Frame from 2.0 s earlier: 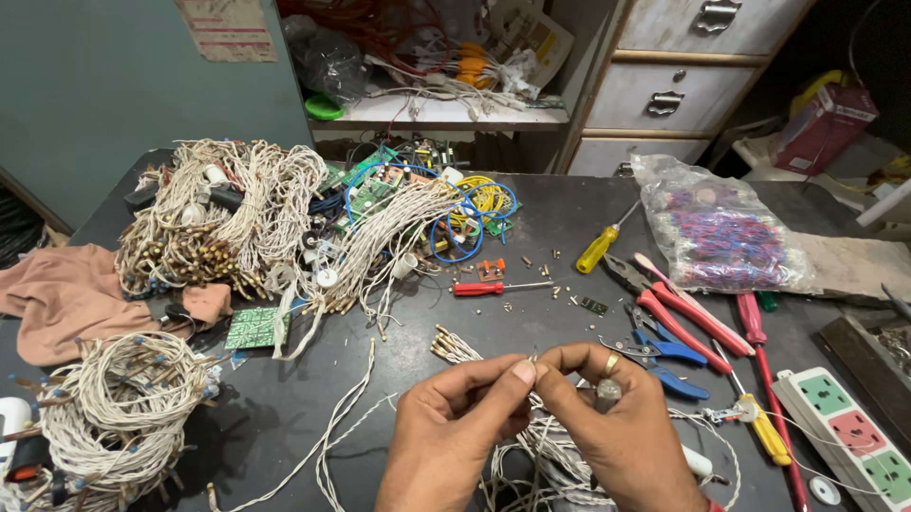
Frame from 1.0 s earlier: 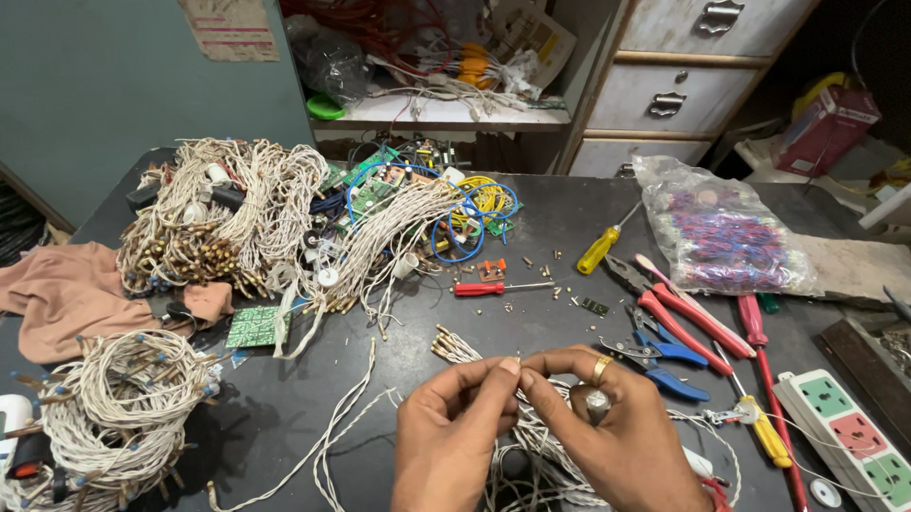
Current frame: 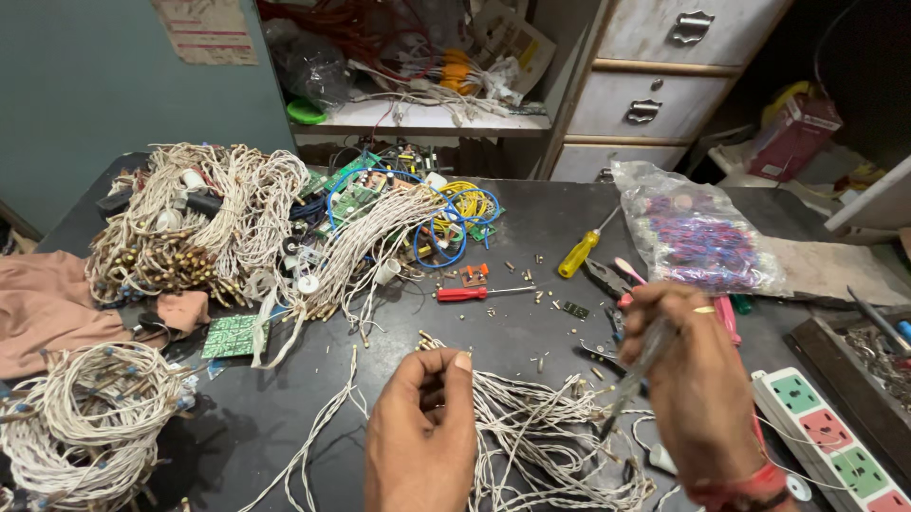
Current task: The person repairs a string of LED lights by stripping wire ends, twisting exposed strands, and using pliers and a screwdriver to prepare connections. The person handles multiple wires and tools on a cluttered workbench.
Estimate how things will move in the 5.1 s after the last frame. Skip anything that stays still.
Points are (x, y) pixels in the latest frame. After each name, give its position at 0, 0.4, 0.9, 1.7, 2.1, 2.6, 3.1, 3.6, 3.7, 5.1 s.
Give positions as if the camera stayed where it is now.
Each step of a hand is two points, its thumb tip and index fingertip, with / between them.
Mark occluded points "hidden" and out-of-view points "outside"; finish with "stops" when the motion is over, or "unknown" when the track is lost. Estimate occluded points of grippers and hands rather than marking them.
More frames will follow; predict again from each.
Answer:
white LED light string under repair: (534, 434) (540, 429) (541, 429) (538, 434) (540, 433) (540, 430) (541, 434) (542, 436) (543, 439) (527, 452)
clear tester screwdriver: (638, 370) (651, 306) (547, 343) (533, 350) stops
red-handled pliers: (612, 283) (612, 283) (612, 283) (635, 305) (633, 304) (630, 310) (619, 316) (644, 290) (660, 293) (532, 400)
left hand: (465, 355)/(457, 364) (475, 356)/(462, 362) (480, 365)/(468, 371) (479, 374)/(467, 377) (482, 373)/(467, 378) (476, 380)/(470, 379) (481, 382)/(471, 381) (482, 377)/(470, 380) (479, 377)/(467, 382) (456, 389)/(449, 373)
right hand: (675, 304)/(644, 299) (710, 287)/(697, 296) (568, 349)/(566, 335) (677, 355)/(657, 295) (684, 364)/(659, 293) (685, 370)/(671, 316) (642, 349)/(650, 314) (664, 322)/(670, 277) (671, 328)/(679, 305) (604, 408)/(577, 356)

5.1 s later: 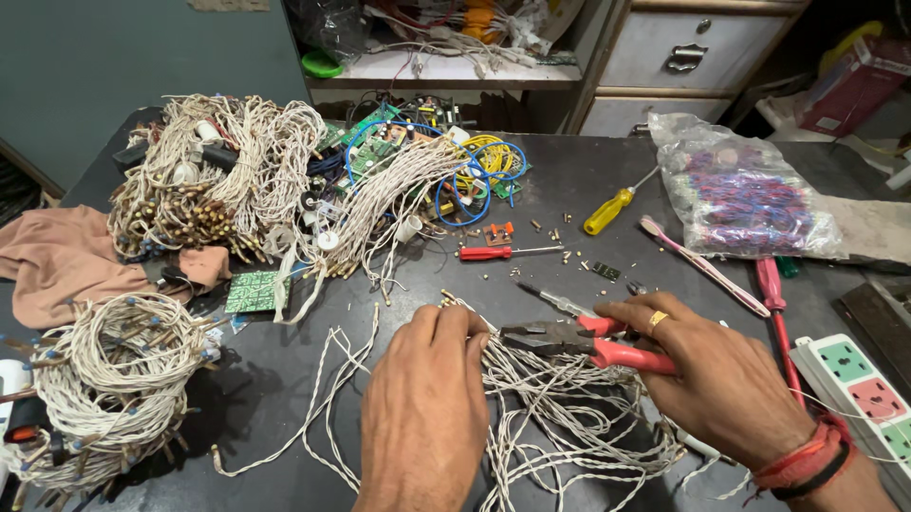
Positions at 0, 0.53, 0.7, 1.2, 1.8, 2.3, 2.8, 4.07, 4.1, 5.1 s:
white LED light string under repair: (555, 405) (553, 403) (555, 402) (555, 404) (553, 404) (552, 408) (547, 409) (524, 387) (523, 387) (513, 396)
red-handled pliers: (587, 341) (585, 344) (585, 346) (582, 347) (584, 347) (586, 350) (581, 355) (578, 385) stops
left hand: (481, 341)/(473, 325) (482, 341)/(472, 324) (482, 341)/(472, 325) (483, 341)/(473, 325) (481, 341)/(476, 325) (486, 355)/(475, 352) (473, 354)/(466, 341) (467, 319)/(465, 306) (467, 318)/(465, 306) (467, 331)/(465, 316)
right hand: (636, 365)/(607, 312) (642, 368)/(603, 324) (646, 371)/(602, 328) (642, 371)/(599, 333) (643, 373)/(605, 324) (630, 355)/(601, 318) (648, 374)/(605, 336) (665, 470)/(590, 447) (661, 470)/(593, 450) (649, 464)/(616, 461)

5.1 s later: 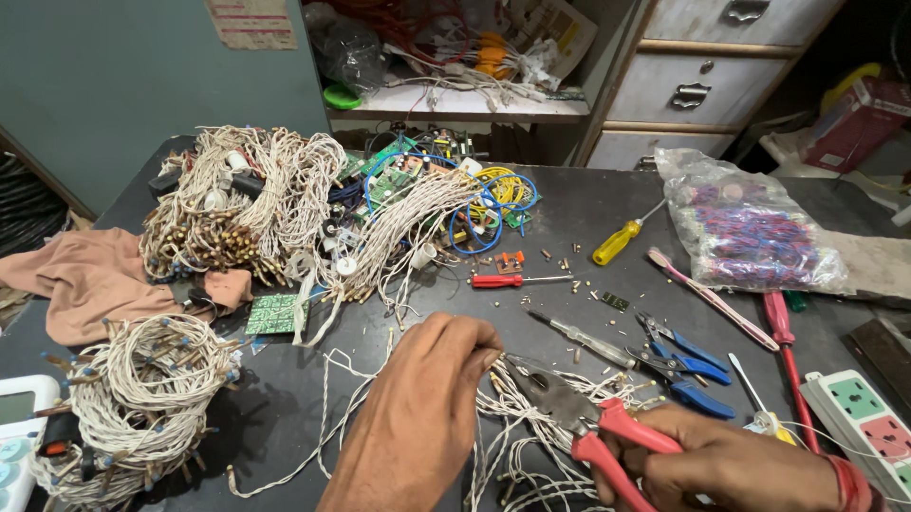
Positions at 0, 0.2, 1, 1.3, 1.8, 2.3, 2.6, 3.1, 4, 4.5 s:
red-handled pliers: (587, 421) (580, 418) (577, 383) (585, 377) (585, 424) (580, 431) (582, 428) (586, 425) stops
left hand: (485, 361)/(484, 347) (476, 362)/(472, 352) (483, 374)/(465, 382) (469, 355)/(453, 361) (470, 339)/(464, 336) (477, 342)/(476, 333) (481, 345)/(483, 335) (483, 345)/(482, 336) (482, 349)/(484, 338) (476, 349)/(476, 338)
right hand: (663, 501)/(630, 496) (626, 462)/(598, 451) (632, 411)/(611, 361) (637, 417)/(611, 361) outside/(624, 490) (683, 500)/(620, 487) outside (677, 510)/outside outside outside

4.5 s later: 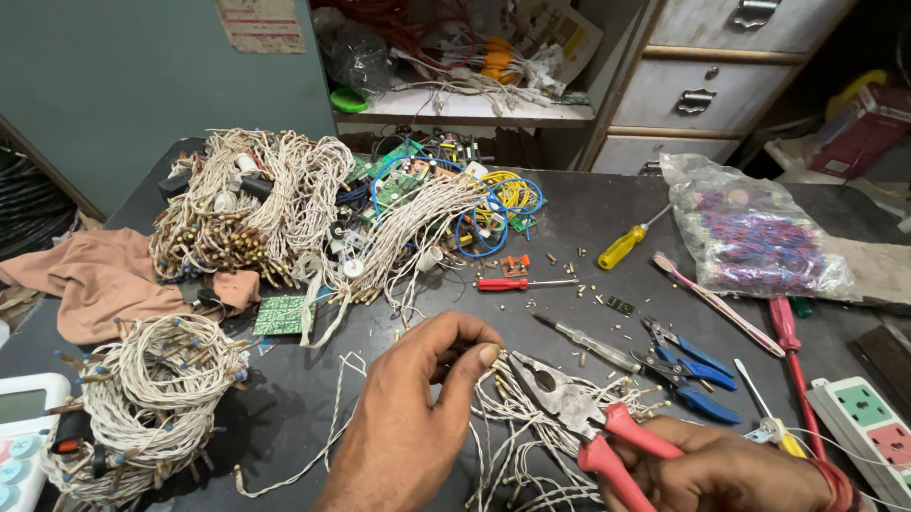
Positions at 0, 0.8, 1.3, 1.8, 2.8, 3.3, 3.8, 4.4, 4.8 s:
white LED light string under repair: (530, 434) (547, 444) (544, 439) (547, 433) (543, 439) (545, 439) (572, 427) (589, 422) (584, 421)
red-handled pliers: (595, 425) (570, 413) (572, 391) (576, 382) (566, 393) (570, 395) (731, 306) (700, 342) (700, 319)
left hand: (486, 351)/(485, 341) (466, 384)/(450, 396) (465, 375)/(447, 387) (470, 373)/(454, 385) (474, 374)/(458, 380) (481, 375)/(464, 380) (470, 375)/(458, 372) (495, 390)/(485, 392) (501, 396)/(496, 397)
right hand: outside (627, 430)/(608, 413) (633, 421)/(604, 358) (628, 418)/(612, 359) (619, 425)/(600, 372) (623, 423)/(607, 381) (747, 347)/(753, 325) (708, 380)/(756, 350) (702, 351)/(744, 328)

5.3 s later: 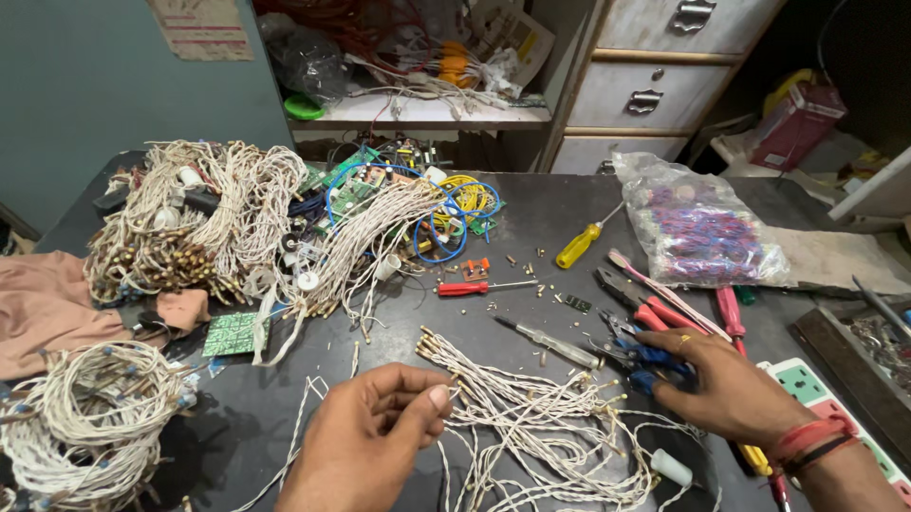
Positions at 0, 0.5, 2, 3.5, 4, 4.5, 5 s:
white LED light string under repair: (538, 422) (535, 422) (486, 428) (489, 431) (490, 438) (502, 419) (494, 419)
blue-handled wire cutters: (641, 374) (657, 338) (509, 402) (517, 389) (519, 387) (549, 354) (529, 389)
left hand: (445, 395)/(447, 383) (444, 379)/(441, 371) (457, 370)/(452, 358) (474, 372)/(470, 362) (480, 375)/(473, 369) (460, 374)/(454, 363) (465, 366)/(452, 362)
right hand: (648, 392)/(636, 333) (644, 345)/(651, 307) (533, 435)/(503, 369) (532, 428)/(508, 397) (542, 426)/(519, 370) (565, 406)/(544, 368) (550, 414)/(523, 355)

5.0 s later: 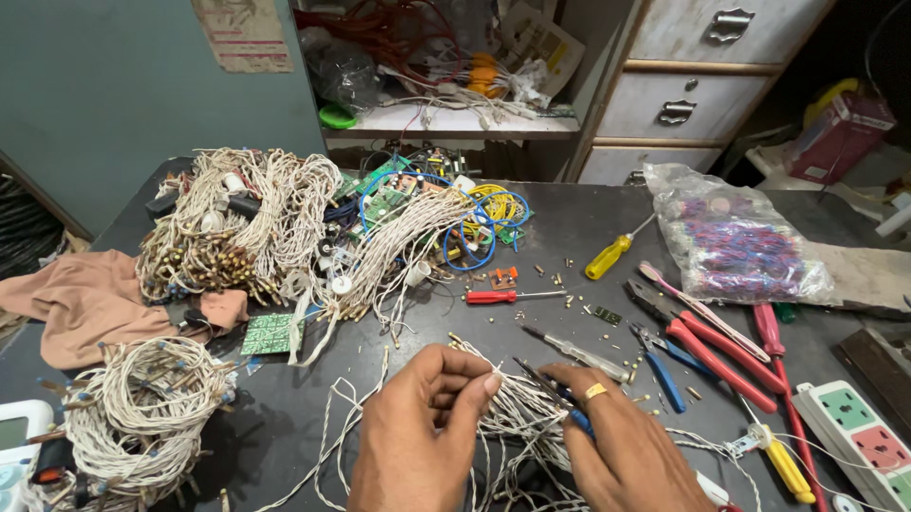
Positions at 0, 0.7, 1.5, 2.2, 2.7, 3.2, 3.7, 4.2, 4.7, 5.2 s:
blue-handled wire cutters: (559, 398) (552, 404) (552, 405) (558, 395) (554, 395) (553, 394) (582, 368) (556, 397) stops
left hand: (495, 373)/(481, 369) (495, 378)/(480, 371) (493, 385)/(478, 372) (504, 380)/(491, 372) (508, 385)/(498, 372) (510, 386)/(500, 370) (505, 382)/(495, 368) (497, 373)/(487, 369) (501, 372)/(489, 365) (505, 378)/(492, 371)
right hand: (578, 425)/(551, 364) (578, 431)/(546, 371) (571, 438)/(547, 377) (581, 428)/(559, 354) (577, 429)/(555, 343) (575, 434)/(561, 357) (598, 406)/(589, 354) (577, 431)/(557, 357) (569, 436)/(553, 370) (574, 432)/(562, 363)

